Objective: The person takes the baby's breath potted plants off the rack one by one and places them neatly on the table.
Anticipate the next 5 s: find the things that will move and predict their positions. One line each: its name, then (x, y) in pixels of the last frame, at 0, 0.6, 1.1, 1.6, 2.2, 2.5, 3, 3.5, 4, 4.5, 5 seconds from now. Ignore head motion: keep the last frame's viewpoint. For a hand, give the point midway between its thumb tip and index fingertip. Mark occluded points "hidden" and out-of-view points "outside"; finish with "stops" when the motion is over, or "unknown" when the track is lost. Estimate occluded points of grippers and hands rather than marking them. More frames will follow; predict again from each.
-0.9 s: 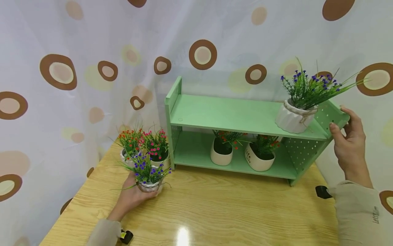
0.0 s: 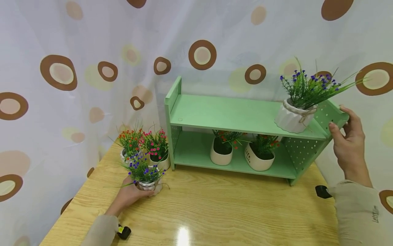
left hand: (158, 177) (157, 177) (157, 178) (156, 178) (156, 198) (187, 189) (231, 145) (270, 113) (291, 107) (295, 109) (296, 111)

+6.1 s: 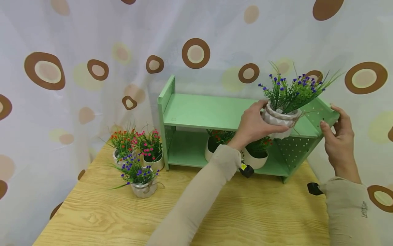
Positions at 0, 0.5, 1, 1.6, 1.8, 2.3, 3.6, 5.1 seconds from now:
purple flowers with long grass in a white ribbed pot: (284, 109) (272, 111) (258, 120) (246, 134) (240, 138) (218, 148) (111, 155) (102, 173)
left hand: (279, 114) (268, 116) (255, 126) (244, 140) (239, 145) (217, 157) (122, 159) (110, 175)

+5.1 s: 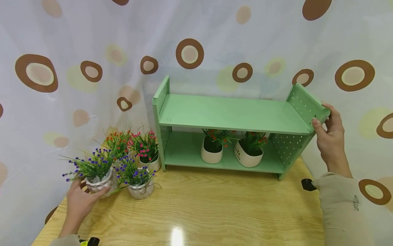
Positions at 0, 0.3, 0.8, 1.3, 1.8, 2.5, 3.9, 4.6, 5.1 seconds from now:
purple flowers with long grass in a white ribbed pot: (98, 175) (102, 177) (104, 179) stops
left hand: (106, 178) (110, 180) (111, 182) (111, 182) (109, 182) (117, 165) (212, 143) (216, 145) (215, 150)

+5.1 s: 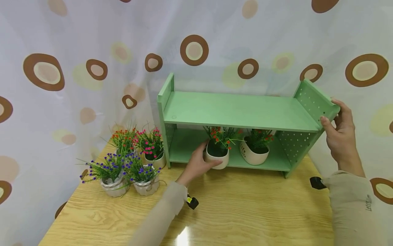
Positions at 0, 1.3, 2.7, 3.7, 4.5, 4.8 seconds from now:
orange flowers in a cream oval pot: (217, 150) (201, 171) (187, 184) stops
left hand: (220, 148) (202, 168) (190, 179) (190, 181) (185, 165) (179, 145)

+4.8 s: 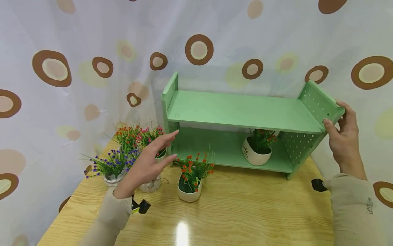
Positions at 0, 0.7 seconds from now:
left hand: (182, 143) (172, 97)

